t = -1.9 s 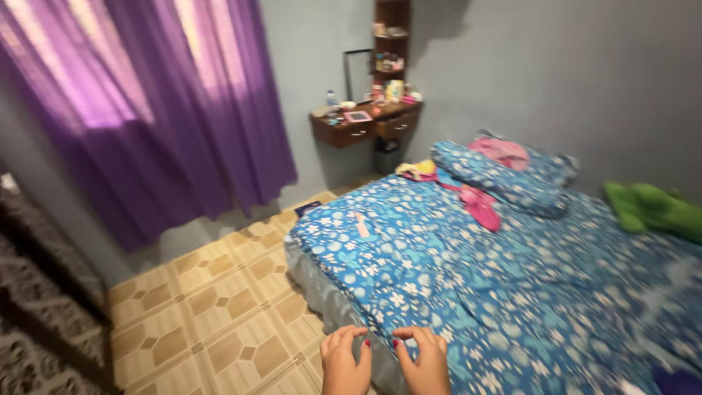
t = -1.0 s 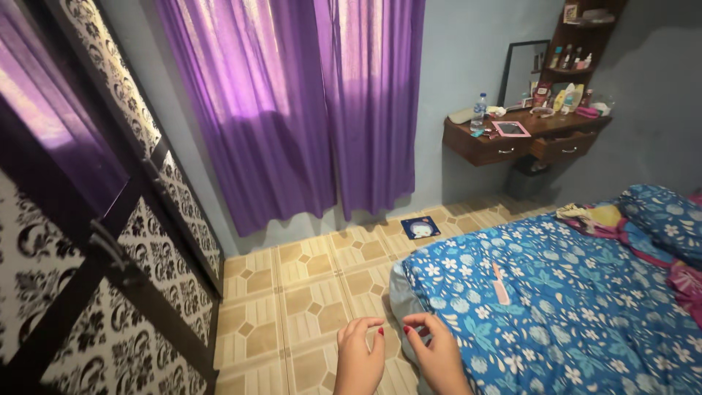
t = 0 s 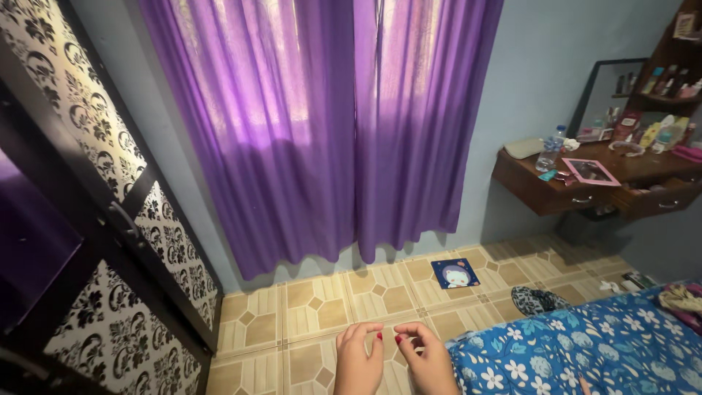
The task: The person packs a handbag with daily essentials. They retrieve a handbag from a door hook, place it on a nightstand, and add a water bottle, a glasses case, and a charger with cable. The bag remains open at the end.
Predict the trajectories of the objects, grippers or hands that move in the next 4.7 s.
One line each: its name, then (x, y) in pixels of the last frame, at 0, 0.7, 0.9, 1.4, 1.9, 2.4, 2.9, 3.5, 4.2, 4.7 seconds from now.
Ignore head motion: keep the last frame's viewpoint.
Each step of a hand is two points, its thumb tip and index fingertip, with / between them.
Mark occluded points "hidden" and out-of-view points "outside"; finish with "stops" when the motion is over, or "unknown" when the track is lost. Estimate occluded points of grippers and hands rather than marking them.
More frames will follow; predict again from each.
clear water bottle with blue cap: (551, 149) (551, 149) (551, 149) (551, 149) (551, 149) (551, 149) (551, 149) (551, 149) (551, 149) (522, 155)
left hand: (377, 340)/(378, 328) (365, 232)/(368, 225) (371, 217)/(375, 211) (412, 178)/(414, 175) (434, 160)/(437, 158) (444, 143)/(448, 140) (474, 149)/(478, 147) (517, 148)/(520, 145) (515, 147)/(516, 138) (514, 154)/(518, 148)
right hand: (399, 341)/(398, 332) (379, 244)/(381, 237) (385, 231)/(388, 226) (420, 196)/(421, 193) (441, 177)/(443, 174) (450, 157)/(454, 155) (480, 163)/(484, 162) (521, 163)/(526, 160) (523, 156)/(538, 156) (519, 155)/(530, 154)

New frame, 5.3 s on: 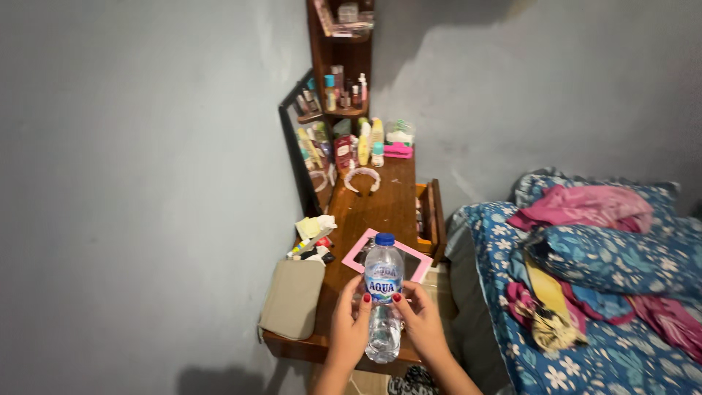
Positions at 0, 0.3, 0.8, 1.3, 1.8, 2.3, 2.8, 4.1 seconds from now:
clear water bottle with blue cap: (383, 298) (433, 337) outside outside hidden hidden hidden hidden
left hand: (370, 297)/(363, 279) (417, 333)/(413, 311) outside outside unknown
right hand: (394, 297)/(394, 285) (450, 334)/(443, 326) outside outside unknown

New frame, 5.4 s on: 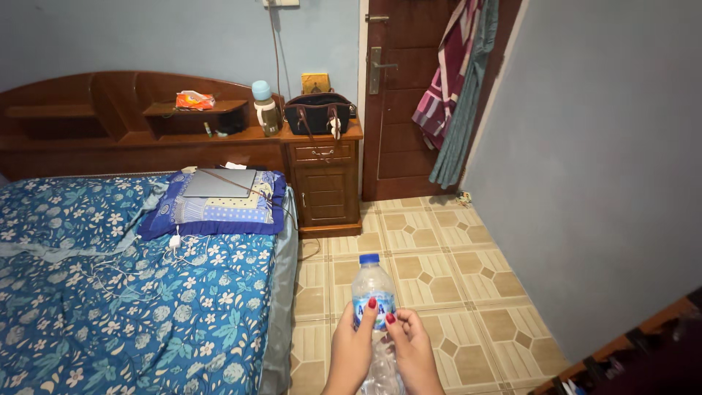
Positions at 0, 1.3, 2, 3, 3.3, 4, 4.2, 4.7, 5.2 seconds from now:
clear water bottle with blue cap: (375, 323) (369, 162) (363, 120) (352, 85) (349, 81) (316, 79) stops
left hand: (372, 303)/(375, 311) (366, 142)/(369, 151) (361, 102)/(362, 112) (349, 72)/(350, 82) (345, 69)/(344, 77) (312, 67)/(311, 75) (308, 67)/(308, 76) (310, 67)/(308, 76) (305, 70)/(305, 74)
right hand: (390, 320)/(388, 318) (378, 166)/(376, 169) (370, 121)/(368, 124) (356, 83)/(354, 87) (352, 78)/(349, 82) (320, 77)/(317, 82) stops

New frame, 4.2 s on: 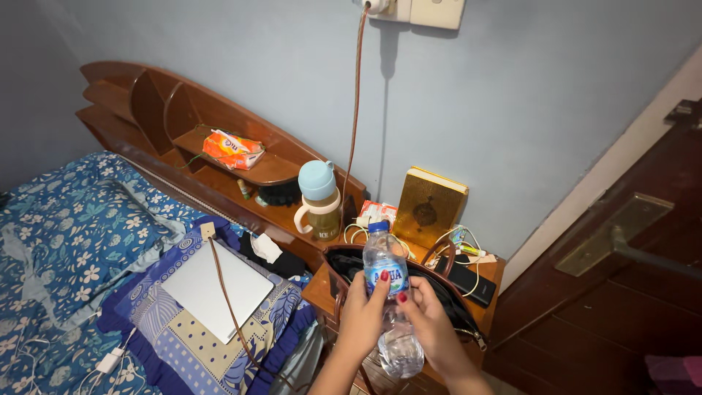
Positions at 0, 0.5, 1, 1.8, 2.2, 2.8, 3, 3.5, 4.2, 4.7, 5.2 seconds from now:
clear water bottle with blue cap: (391, 296) (396, 289) (416, 274) (433, 256) (424, 261) (390, 300) (391, 304) (389, 309) (395, 307) (403, 311) (409, 310)
left hand: (384, 274)/(382, 278) (393, 269)/(387, 272) (379, 264)/(384, 258) (365, 344)/(371, 340) (361, 339)/(369, 340) (365, 327)/(377, 329) (369, 324)/(376, 327) (369, 325)/(378, 327) (382, 317)/(385, 321) (390, 337)/(392, 324) (394, 320)/(403, 307)
right hand: (401, 294)/(395, 285) (397, 300)/(400, 274) (410, 286)/(405, 273) (420, 274)/(429, 240) (415, 280)/(416, 250) (399, 332)/(386, 273) (406, 332)/(390, 270) (402, 334)/(393, 301) (402, 318)/(399, 302) (404, 311)/(397, 302) (418, 309)/(411, 291)

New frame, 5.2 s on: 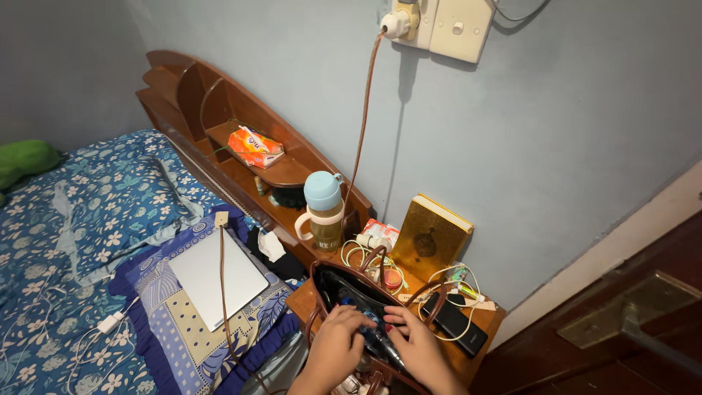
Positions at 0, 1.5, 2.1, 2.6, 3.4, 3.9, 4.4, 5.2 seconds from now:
left hand: (357, 337)/(370, 326) outside outside outside unknown
right hand: (390, 331)/(387, 311) outside outside outside unknown

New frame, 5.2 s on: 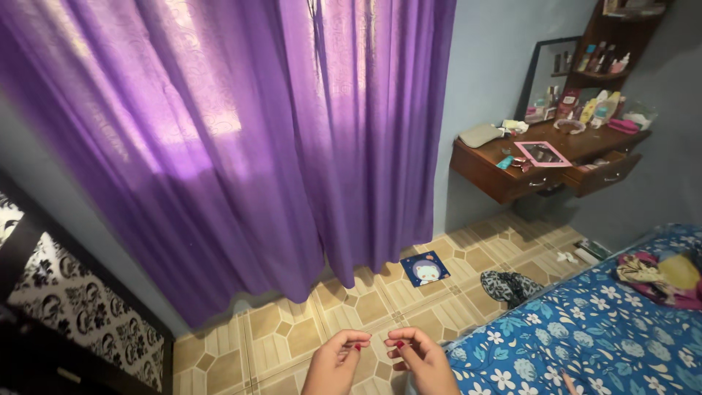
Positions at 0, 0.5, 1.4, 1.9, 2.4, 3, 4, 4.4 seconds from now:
left hand: (357, 350)/(366, 340) (360, 262)/(369, 257) (392, 196)/(399, 195) (416, 198)/(424, 197) (479, 197)/(487, 197) (517, 175)/(523, 175) (573, 154)/(579, 152) (592, 145)/(597, 141)
right hand: (400, 345)/(393, 336) (390, 268)/(385, 263) (415, 211)/(413, 207) (434, 213)/(433, 209) (493, 218)/(494, 212) (528, 194)/(530, 189) (583, 165)/(584, 161) (614, 152)/(610, 148)

